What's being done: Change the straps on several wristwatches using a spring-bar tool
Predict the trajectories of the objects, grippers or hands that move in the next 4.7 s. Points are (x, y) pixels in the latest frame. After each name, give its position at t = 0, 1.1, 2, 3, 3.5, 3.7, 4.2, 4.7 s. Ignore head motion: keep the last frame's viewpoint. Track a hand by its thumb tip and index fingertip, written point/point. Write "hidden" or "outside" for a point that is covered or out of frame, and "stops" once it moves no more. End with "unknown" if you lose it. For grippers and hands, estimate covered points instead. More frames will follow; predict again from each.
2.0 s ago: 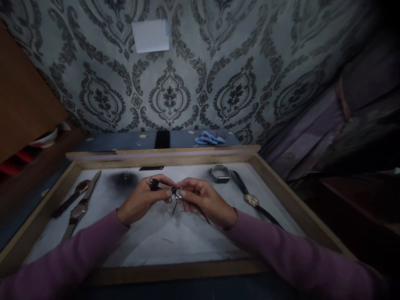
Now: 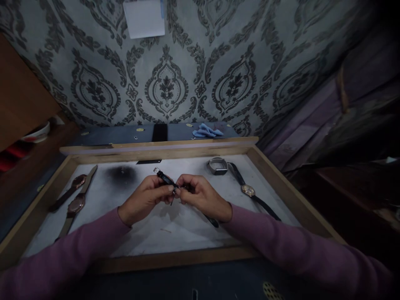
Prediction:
small white-dial watch with black strap: (176, 188) (166, 180) (174, 186) (261, 179) (255, 181) stops
left hand: (178, 188)/(175, 192) (162, 173)/(160, 172) (165, 173)/(170, 179) (263, 156)/(258, 152) (257, 161)/(257, 158) (250, 161)/(255, 163) (163, 195)/(165, 193) unknown
right hand: (171, 192)/(177, 193) (175, 187)/(173, 187) (173, 188)/(174, 192) (280, 197)/(271, 189) (282, 206)/(272, 200) (287, 206)/(280, 205) (183, 289)/(186, 286) (143, 262)/(149, 259)

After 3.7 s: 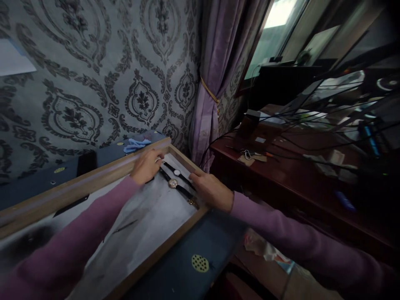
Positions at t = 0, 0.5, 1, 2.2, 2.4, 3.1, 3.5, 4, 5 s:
rose-gold watch with beige-lined brown strap: hidden hidden hidden outside outside (34, 262) (42, 243) (45, 233) (55, 232)
thin metal spring-bar tool: (127, 225) (127, 225) (127, 225) (127, 225) (127, 225) (127, 225) (127, 225) (122, 227) (97, 222)
left hand: (160, 162)/(165, 162) (84, 238)/(91, 232) unknown
right hand: (194, 183)/(191, 185) outside outside (52, 282)/(77, 275) (54, 279)/(78, 271) (77, 204)/(82, 214) (93, 192)/(96, 204) (121, 231)/(119, 224) (86, 220)/(97, 215)

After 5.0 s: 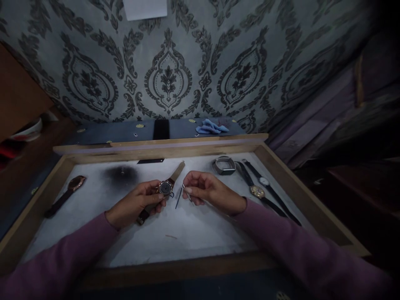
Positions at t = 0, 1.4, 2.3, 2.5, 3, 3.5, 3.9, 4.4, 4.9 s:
rose-gold watch with beige-lined brown strap: (166, 188) (166, 189) (168, 200) (168, 199) (165, 196) (166, 195) (166, 191) (167, 187) (163, 190)
thin metal spring-bar tool: (189, 195) (189, 194) (188, 195) (188, 194) (190, 194) (190, 195) (189, 193) (196, 191) (188, 194)
left hand: (169, 195)/(168, 194) (170, 196)/(169, 195) (170, 211)/(172, 205) (169, 212)/(170, 203) (169, 208)/(169, 200) (166, 208)/(165, 199) (149, 192)/(152, 187) (168, 192)/(176, 188) (168, 184)/(165, 194)
right hand: (183, 189)/(186, 188) (186, 187)/(178, 183) (181, 193)/(182, 200) (181, 192)/(182, 198) (182, 191)/(181, 197) (182, 190)/(181, 195) (182, 187)/(183, 195) (182, 184)/(185, 194) (177, 191)/(178, 198)

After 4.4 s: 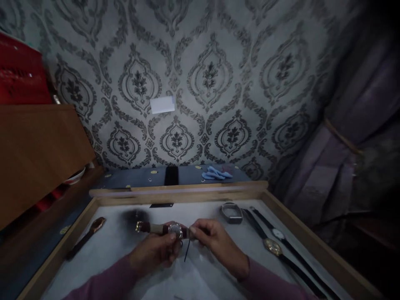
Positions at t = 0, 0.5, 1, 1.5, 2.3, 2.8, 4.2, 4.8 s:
rose-gold watch with beige-lined brown strap: (175, 231) (171, 235) (173, 238) (172, 241) (173, 239) (170, 240) (173, 240) (174, 239)
thin metal spring-bar tool: (195, 231) (189, 236) (190, 234) (191, 233) (187, 237) stops
left hand: (175, 234)/(183, 234) (176, 228)/(173, 241) (179, 235)/(174, 245) (177, 238)/(173, 248) (176, 237)/(174, 246) (174, 249)/(172, 245) (178, 238)/(173, 249) (178, 238)/(173, 249)
right hand: (187, 228)/(191, 240) (184, 237)/(185, 245) (183, 230)/(186, 241) (189, 233)/(187, 236) (186, 237)/(182, 246) (184, 237)/(182, 240) (186, 238)/(187, 247) (185, 238)/(188, 250)

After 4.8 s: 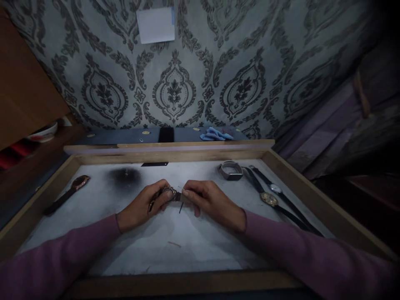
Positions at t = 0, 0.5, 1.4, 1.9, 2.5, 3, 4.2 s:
thin metal spring-bar tool: (186, 190) (187, 193) (187, 195) (187, 196) (187, 197) stops
right hand: (182, 192)/(185, 203) (183, 195)/(186, 206) (183, 198)/(192, 211) (185, 200)/(190, 212) stops

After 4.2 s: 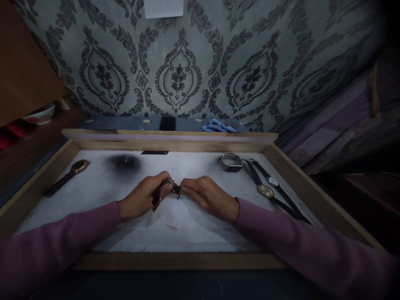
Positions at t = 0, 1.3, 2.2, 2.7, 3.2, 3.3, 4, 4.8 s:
rose-gold watch with beige-lined brown strap: (170, 185) (170, 182) (170, 184) (169, 181) (167, 180) (169, 180) (170, 178) (161, 162)
thin metal spring-bar tool: (184, 187) (186, 186) (185, 187) (189, 181) (186, 182) (187, 181) (188, 177) (184, 178)
left hand: (174, 184)/(169, 193) (174, 183)/(169, 191) (175, 182)/(169, 193) (174, 180)/(169, 190) (175, 177)/(169, 188) (175, 175)/(168, 187) (172, 170)/(169, 184) (169, 159)/(166, 164)
right hand: (183, 189)/(190, 198) (181, 187)/(188, 199) (185, 190)/(190, 197) (184, 181)/(188, 192) (181, 183)/(186, 194) (181, 181)/(187, 192) (183, 177)/(188, 189) (179, 179)/(180, 190)

